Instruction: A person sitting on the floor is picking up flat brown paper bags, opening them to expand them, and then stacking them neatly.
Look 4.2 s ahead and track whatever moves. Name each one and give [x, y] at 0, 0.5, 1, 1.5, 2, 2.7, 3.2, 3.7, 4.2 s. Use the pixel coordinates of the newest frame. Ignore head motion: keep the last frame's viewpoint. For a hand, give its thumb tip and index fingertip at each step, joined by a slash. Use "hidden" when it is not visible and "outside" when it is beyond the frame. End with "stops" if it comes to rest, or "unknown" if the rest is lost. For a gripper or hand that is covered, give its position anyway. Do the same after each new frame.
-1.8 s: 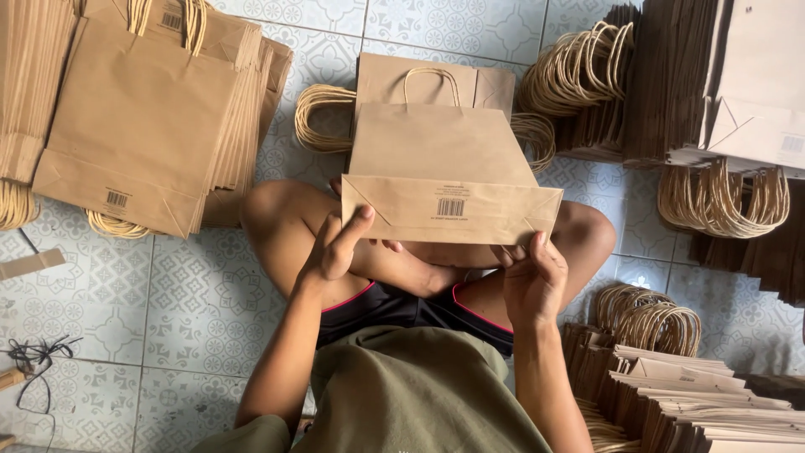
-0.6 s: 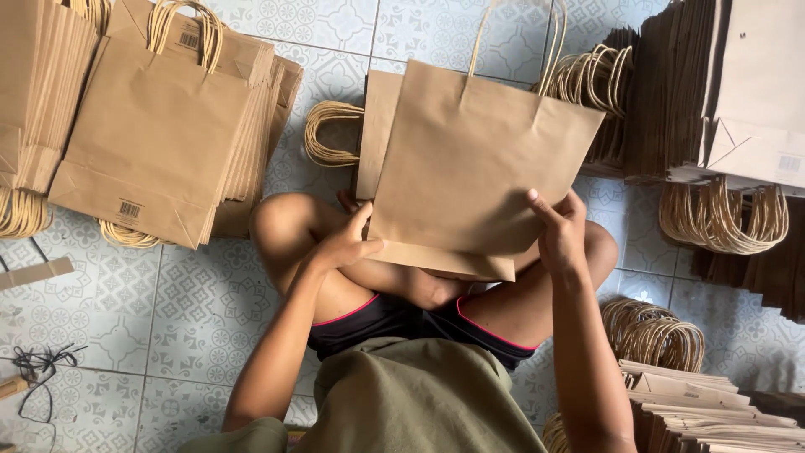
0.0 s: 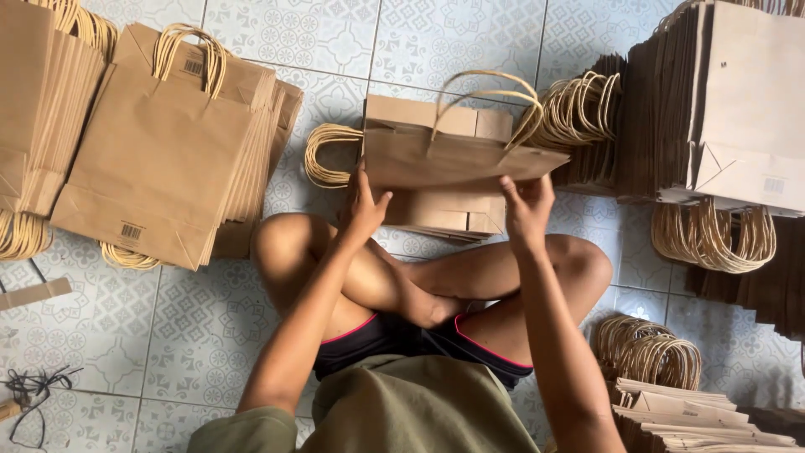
brown paper bag with handles: [450, 170] [451, 172] [451, 195] [455, 206] [453, 229] [458, 243] [467, 263] [462, 245] [474, 212]
left hand: [392, 193]/[364, 159] [417, 177]/[411, 140] [411, 192]/[389, 182] [398, 206]/[392, 207] [430, 253]/[431, 259] [417, 312]/[442, 296] [423, 346]/[417, 341] [409, 278]/[436, 274] [408, 212]/[395, 190]
right hand: [500, 178]/[516, 163] [500, 198]/[513, 178] [515, 196]/[506, 190] [520, 196]/[513, 193] [498, 221]/[501, 215] [548, 204]/[539, 178] [571, 221]/[559, 185] [514, 231]/[521, 210] [670, 274]/[622, 211]

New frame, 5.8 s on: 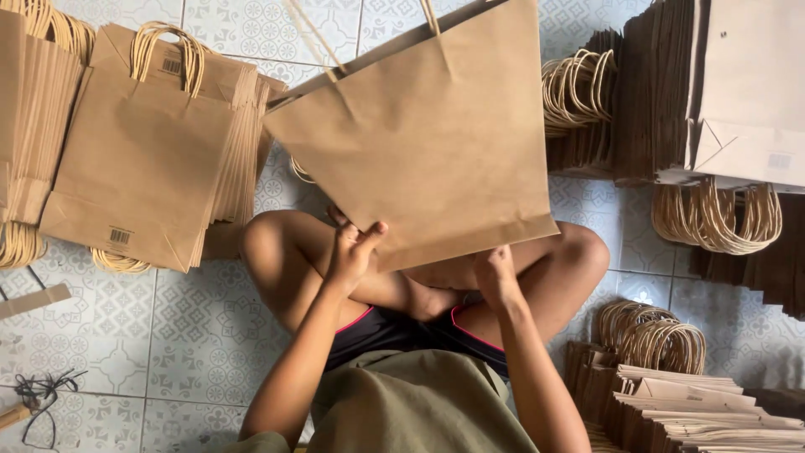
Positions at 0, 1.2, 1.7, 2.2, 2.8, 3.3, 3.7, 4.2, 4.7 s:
brown paper bag with handles: [136, 167] [136, 167] [136, 167] [136, 167] [136, 167] [136, 167] [154, 187] [251, 161] [417, 169]
left hand: [388, 226]/[383, 226] [277, 145]/[276, 130] [368, 187]/[361, 156] [383, 221]/[381, 171] [317, 219]/[307, 195] [159, 284]/[140, 279] [160, 280]/[154, 283] [218, 276]/[213, 250] [390, 219]/[394, 213]
right hand: [488, 238]/[479, 227] [524, 153]/[552, 121] [490, 179]/[512, 154] [488, 171]/[514, 151] [415, 146]/[420, 129] [214, 142]/[217, 112] [224, 141]/[239, 117] [343, 95]/[353, 76] [479, 215]/[487, 186]

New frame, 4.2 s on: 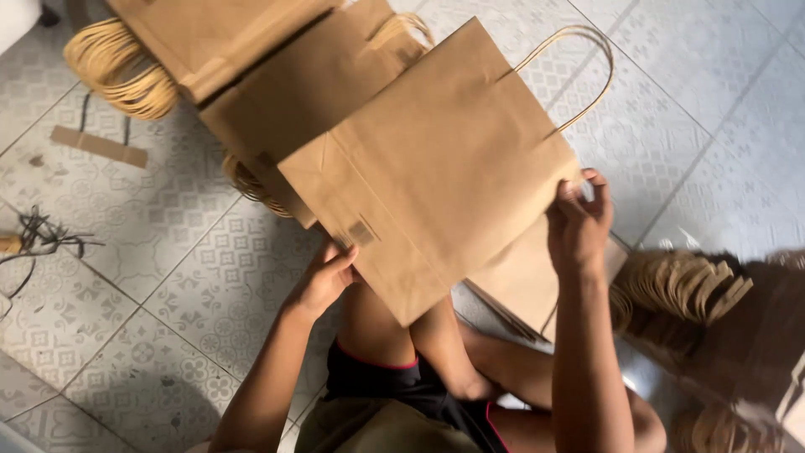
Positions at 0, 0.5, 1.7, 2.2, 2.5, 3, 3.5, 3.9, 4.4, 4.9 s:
brown paper bag with handles: [430, 170] [545, 258] [553, 262] [554, 275] [583, 269] [630, 266] [591, 287] [593, 302] [587, 312] [587, 323]
left hand: [357, 251]/[354, 222] [521, 292]/[509, 283] [464, 277]/[450, 252] [500, 277]/[502, 283] [516, 295]/[530, 274] [505, 274]/[526, 270] [544, 283]/[555, 265] [583, 294]/[601, 275] [577, 306]/[576, 281] [569, 324]/[588, 316]
right hand: [568, 182]/[586, 173] [589, 334]/[602, 312] [615, 359]/[598, 353] [609, 322]/[610, 307] [651, 320]/[666, 305] [760, 317]/[789, 312] [660, 330]/[677, 329] [654, 338]/[678, 334] [674, 358]/[659, 344] [655, 352]/[649, 340]

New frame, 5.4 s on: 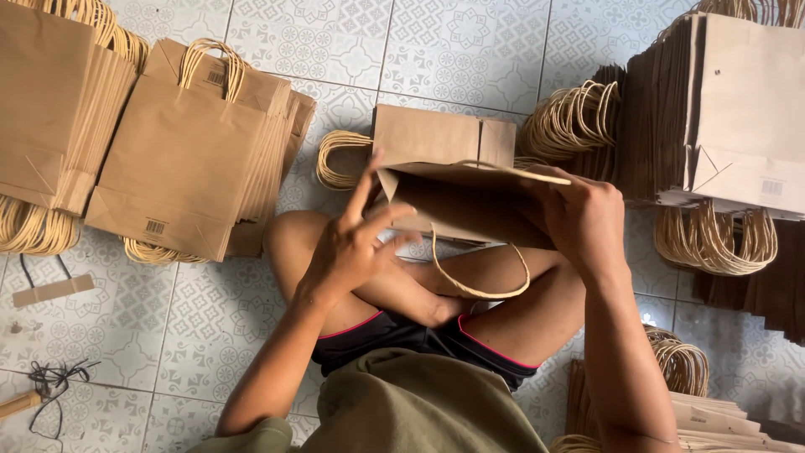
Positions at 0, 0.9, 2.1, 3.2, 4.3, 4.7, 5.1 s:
brown paper bag with handles: [468, 204] [472, 225] [462, 210] [465, 221] [459, 186] [461, 149] [461, 163]
left hand: [418, 240]/[411, 219] [428, 266]/[438, 261] [405, 242]/[394, 218] [370, 256]/[393, 185] [389, 183]/[390, 166] [398, 204]/[378, 197] [396, 236]/[391, 207]
right hand: [540, 188]/[529, 179] [521, 173]/[536, 178] [532, 233]/[533, 214] [550, 248]/[550, 183] [495, 184]/[503, 174] [492, 190]/[510, 179] [500, 241]/[519, 204]

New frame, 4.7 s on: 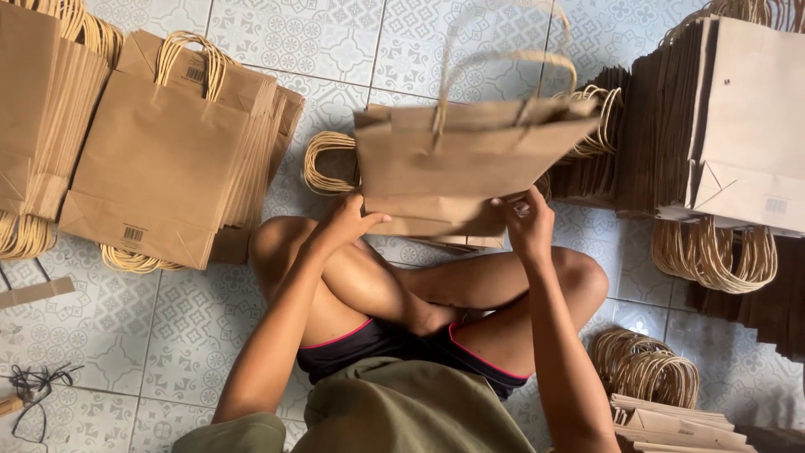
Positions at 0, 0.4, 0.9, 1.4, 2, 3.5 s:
brown paper bag with handles: [455, 161] [455, 181] [438, 239] [415, 305] [411, 304] [431, 171]
left hand: [389, 218]/[369, 209] [385, 255]/[381, 224] [369, 300]/[360, 260] [277, 261]/[293, 263] [219, 252]/[261, 242] [370, 182]/[357, 152]
right hand: [487, 206]/[506, 194] [493, 264]/[515, 224] [493, 338]/[523, 283] [547, 335]/[548, 314] [505, 336]/[518, 309] [477, 192]/[506, 169]

